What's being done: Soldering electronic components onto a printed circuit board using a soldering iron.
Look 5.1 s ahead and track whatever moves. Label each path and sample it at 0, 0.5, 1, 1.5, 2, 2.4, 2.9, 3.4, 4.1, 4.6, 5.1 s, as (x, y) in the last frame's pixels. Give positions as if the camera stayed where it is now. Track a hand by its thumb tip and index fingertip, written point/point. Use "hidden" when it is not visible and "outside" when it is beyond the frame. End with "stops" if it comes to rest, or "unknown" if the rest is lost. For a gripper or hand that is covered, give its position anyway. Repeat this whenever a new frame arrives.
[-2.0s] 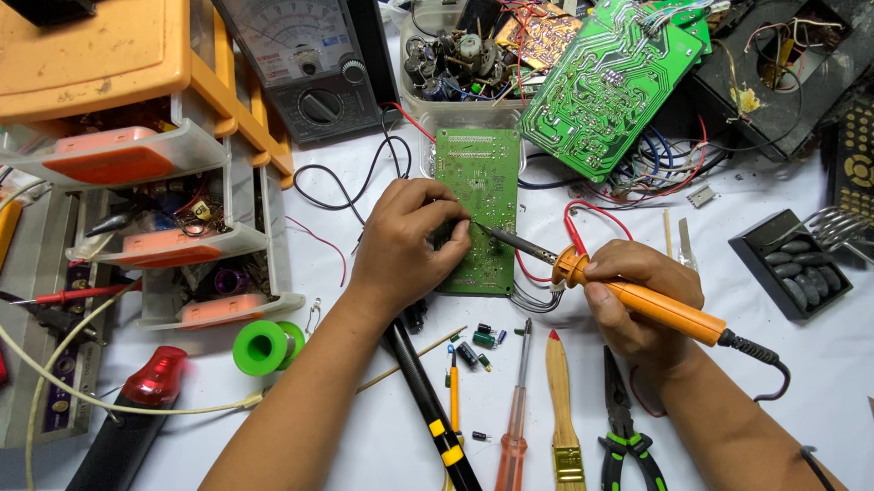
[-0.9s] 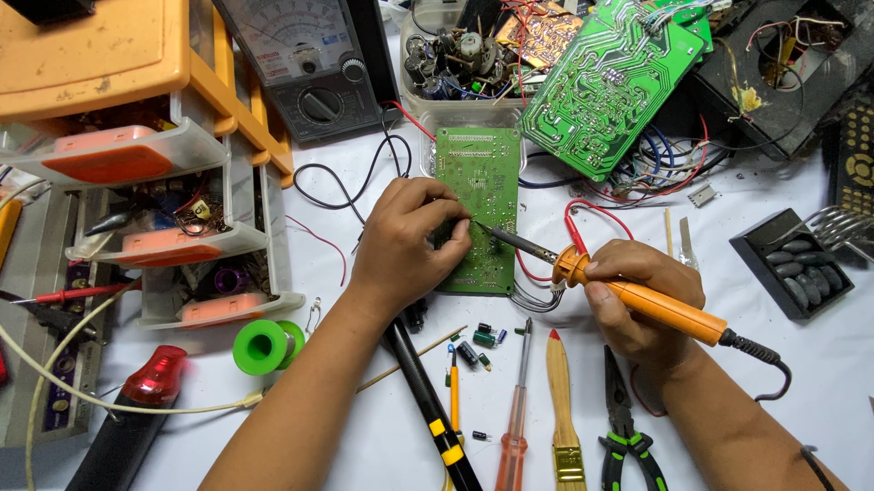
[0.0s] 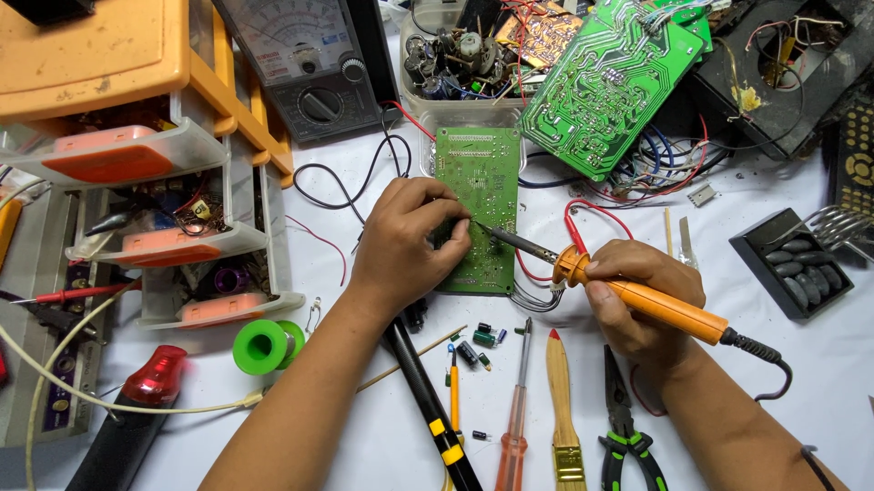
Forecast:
orange soldering iron: (625, 291) (635, 288) (658, 279) (659, 278) (654, 266) (699, 267) (679, 306) stops
left hand: (461, 217)/(464, 216) (461, 218)/(463, 216) (461, 218)/(464, 212) (436, 205)/(458, 194) (410, 192)/(429, 165) (411, 209)/(433, 209) (438, 226)/(451, 228) (451, 226)/(459, 224) stops
right hand: (595, 280)/(592, 273) (605, 276)/(601, 272) (630, 268)/(627, 258) (637, 267)/(632, 258) (645, 252)/(637, 243) (653, 256)/(677, 244) (647, 287)/(659, 282) stops

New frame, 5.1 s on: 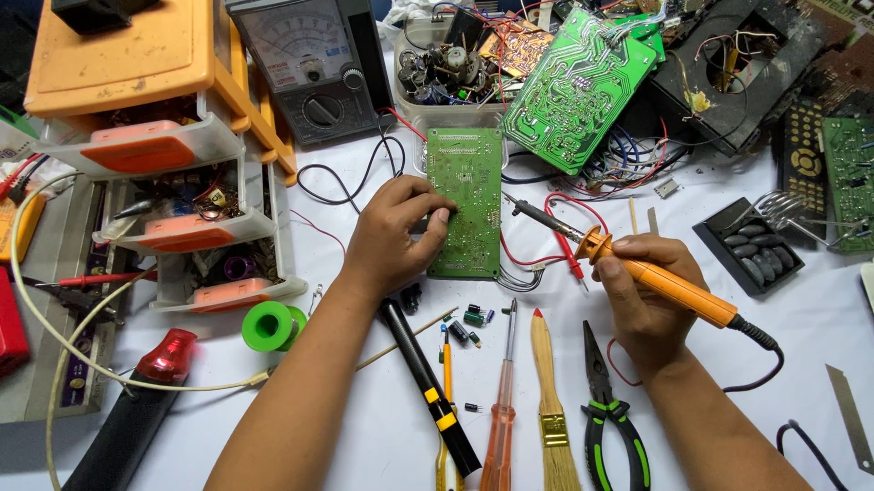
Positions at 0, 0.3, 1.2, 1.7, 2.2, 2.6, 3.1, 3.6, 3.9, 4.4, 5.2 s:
left hand: (446, 207)/(453, 206) (434, 200)/(447, 198) (354, 154)/(365, 118) (333, 227)/(323, 164) (356, 252)/(361, 187) (353, 261)/(382, 202) (386, 275)/(400, 254) (391, 256)/(393, 253) (415, 170)/(419, 158) (390, 135)/(399, 133) (369, 112)/(373, 146)
right hand: (611, 258)/(622, 254) (612, 258)/(623, 254) (625, 251)/(630, 247) (621, 249)/(625, 245) (622, 248)/(626, 241) (622, 249)/(626, 243) (626, 249)/(629, 242) (626, 249)/(633, 244) stops

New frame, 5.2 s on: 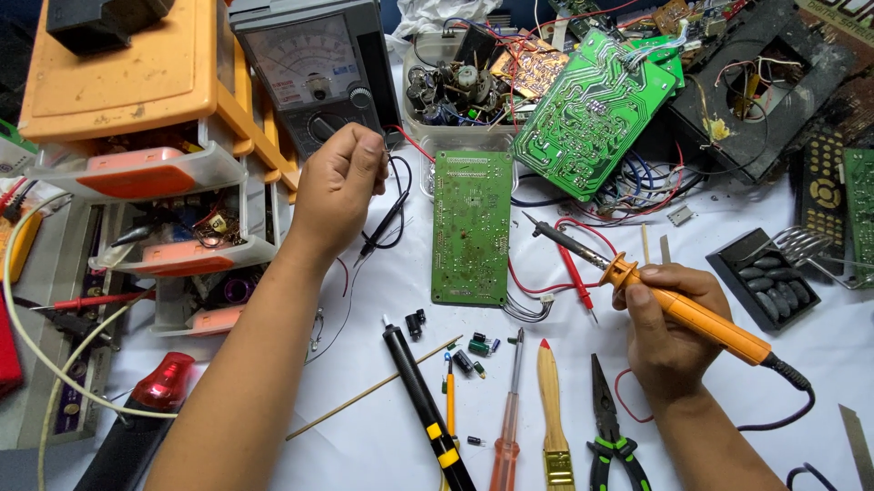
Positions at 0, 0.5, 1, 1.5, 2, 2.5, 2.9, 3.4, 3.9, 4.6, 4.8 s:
orange soldering iron: (666, 300) (668, 297) (670, 299) (667, 301) (730, 267) (778, 141) (639, 223) (622, 243) (618, 247) stops
thin solder wire: (350, 297) (348, 314) (348, 292) (369, 340) stops
left hand: (376, 139)/(380, 172) (449, 204)/(464, 194) (356, 307)/(352, 304) (346, 366)/(341, 364) (386, 356)/(386, 346) (439, 197)/(444, 185) (426, 202)/(435, 194) (421, 208)/(429, 196) stops
right hand: (639, 287)/(651, 278) (642, 281)/(647, 277) (640, 285)/(651, 276) (636, 285)/(645, 277) (716, 248)/(719, 240) (785, 116)/(771, 122) (628, 210)/(623, 206) (614, 229)/(608, 229) (613, 237)/(608, 231) stops

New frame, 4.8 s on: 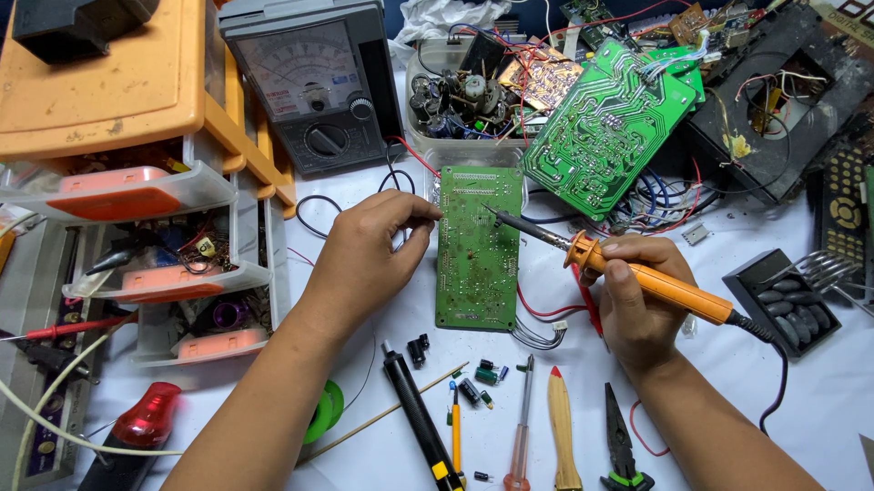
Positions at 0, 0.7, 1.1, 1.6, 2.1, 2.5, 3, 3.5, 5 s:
orange soldering iron: (632, 273) (631, 270) (690, 258) (683, 313) (672, 326) (664, 325) (639, 342) (577, 340) (590, 323)
thin solder wire: (370, 367) (370, 366) (367, 369) (370, 366) (369, 366) (368, 365) (363, 381) (522, 333) (521, 330)
left hand: (424, 224)/(437, 212) (461, 252)/(453, 258) (457, 271)/(467, 266) (459, 287)/(464, 287) (458, 289)/(460, 292) (455, 291)/(462, 298) (490, 312)/(504, 312) (508, 336)/(525, 340) (503, 334)/(514, 348)
right hand: (626, 262)/(621, 253) (628, 260)/(622, 255) (693, 249)/(686, 243) (674, 303)/(666, 293) (658, 314)/(654, 306) (652, 312)/(648, 305) (597, 344)/(605, 336) (539, 343)/(546, 343) (539, 335)/(567, 322)

